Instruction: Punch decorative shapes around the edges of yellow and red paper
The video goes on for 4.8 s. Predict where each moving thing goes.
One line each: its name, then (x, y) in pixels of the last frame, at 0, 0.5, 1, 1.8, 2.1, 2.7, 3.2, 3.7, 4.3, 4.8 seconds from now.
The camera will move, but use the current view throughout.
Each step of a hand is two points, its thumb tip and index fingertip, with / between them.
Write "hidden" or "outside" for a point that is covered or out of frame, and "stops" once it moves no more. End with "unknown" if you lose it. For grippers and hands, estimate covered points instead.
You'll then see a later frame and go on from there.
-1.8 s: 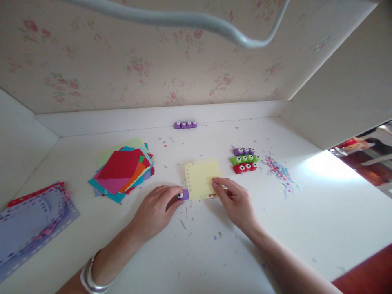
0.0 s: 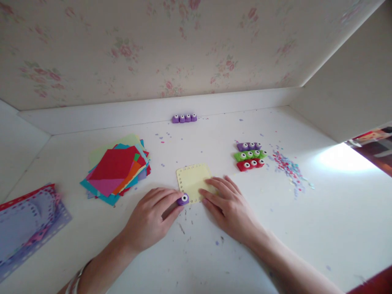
purple craft punch: (183, 199) (185, 199) (187, 198) (135, 224) (171, 261) (250, 222) (293, 159) (239, 147) stops
left hand: (180, 206)/(185, 196) (180, 207)/(190, 198) (186, 206)/(192, 204) (131, 232)/(131, 215) (162, 265)/(159, 232) (161, 266)/(167, 239) (168, 263)/(173, 249) (167, 265)/(174, 256) (180, 244)/(188, 237) (188, 211)/(193, 203)
right hand: (208, 200)/(199, 193) (207, 201)/(199, 192) (207, 201)/(199, 192) (209, 205)/(200, 198) (187, 262)/(175, 239) (257, 228)/(247, 205) (297, 159)/(295, 154) (237, 148)/(238, 146) (217, 186)/(213, 186) (224, 190)/(218, 189)

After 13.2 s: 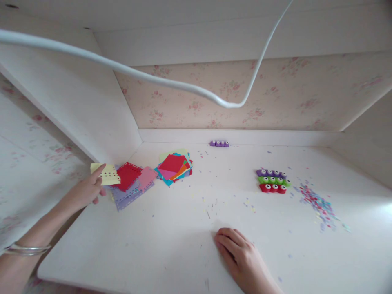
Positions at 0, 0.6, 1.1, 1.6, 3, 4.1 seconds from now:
pink punched paper: (147, 177) (147, 177) (147, 177) (147, 176) (122, 165) (132, 182)
turquoise punched paper: hidden hidden hidden hidden (131, 182) (134, 195)

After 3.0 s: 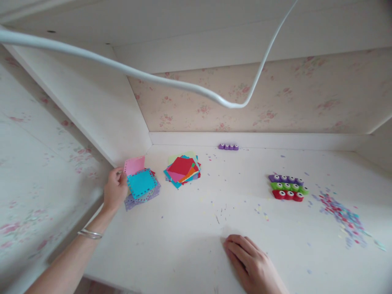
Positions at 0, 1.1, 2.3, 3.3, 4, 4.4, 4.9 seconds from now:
red paper square: (181, 166) (181, 166) (181, 166) (181, 166) (184, 167) (187, 165) (218, 207)
pink punched paper: (134, 166) (143, 183) hidden (144, 177) (137, 179) stops
turquoise punched paper: (141, 183) (145, 195) hidden hidden (126, 183) stops
left hand: (126, 173)/(123, 169) (140, 189)/(138, 184) unknown
right hand: (232, 250)/(222, 247) (232, 251)/(222, 246) (233, 251)/(222, 246) (236, 253)/(226, 252) (234, 251)/(226, 249) (231, 250)/(223, 250) (233, 200)/(229, 196)

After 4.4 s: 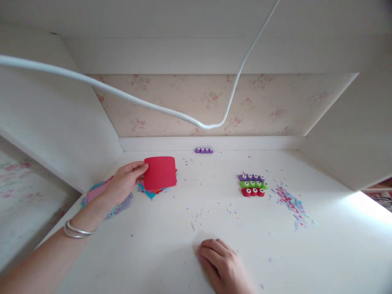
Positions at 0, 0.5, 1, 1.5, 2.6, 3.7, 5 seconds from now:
purple craft punch: (197, 150) (197, 150) (199, 149) (194, 154) (187, 201) (189, 204) (189, 205)
red paper square: (160, 173) (191, 214) (199, 215) (200, 213) (206, 212) (202, 214) (202, 212)
left hand: (149, 164)/(152, 165) (188, 198)/(191, 199) (201, 155)/(202, 149) (198, 155)/(197, 152) (186, 204)/(189, 197) (187, 206)/(190, 198) (187, 208)/(191, 198)
right hand: (203, 257)/(196, 259) (206, 205)/(203, 201) (212, 205)/(206, 204) (212, 202)/(206, 203) (211, 202)/(208, 200) (207, 213)/(201, 208) (207, 213)/(201, 207)

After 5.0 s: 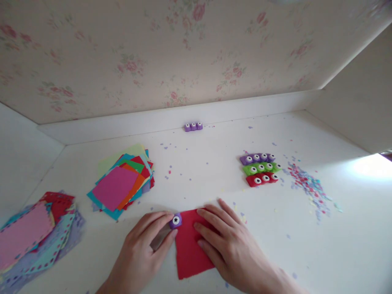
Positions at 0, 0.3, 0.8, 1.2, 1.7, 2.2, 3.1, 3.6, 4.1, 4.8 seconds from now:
purple craft punch: (176, 221) (177, 220) (178, 220) (177, 221) (162, 228) (167, 230) (215, 216) (250, 176) (270, 149) (262, 150)
red paper square: (195, 243) (195, 244) (195, 245) (195, 245) (197, 251) (199, 261) (201, 256) (199, 253) stops
left hand: (171, 232)/(175, 216) (169, 222)/(175, 214) (176, 216)/(177, 217) (177, 213)/(174, 224) (161, 221)/(165, 223) (167, 239)/(169, 221) (176, 260)/(175, 238) (175, 258)/(178, 241) (173, 255)/(179, 242) (170, 256)/(179, 245)
right hand: (204, 240)/(193, 229) (204, 240)/(193, 230) (203, 241)/(193, 231) (203, 242)/(192, 231) (204, 246)/(194, 236) (208, 251)/(196, 231) (224, 224)/(216, 211) (260, 181)/(254, 173) (273, 148)/(273, 146) (266, 150)/(262, 148)

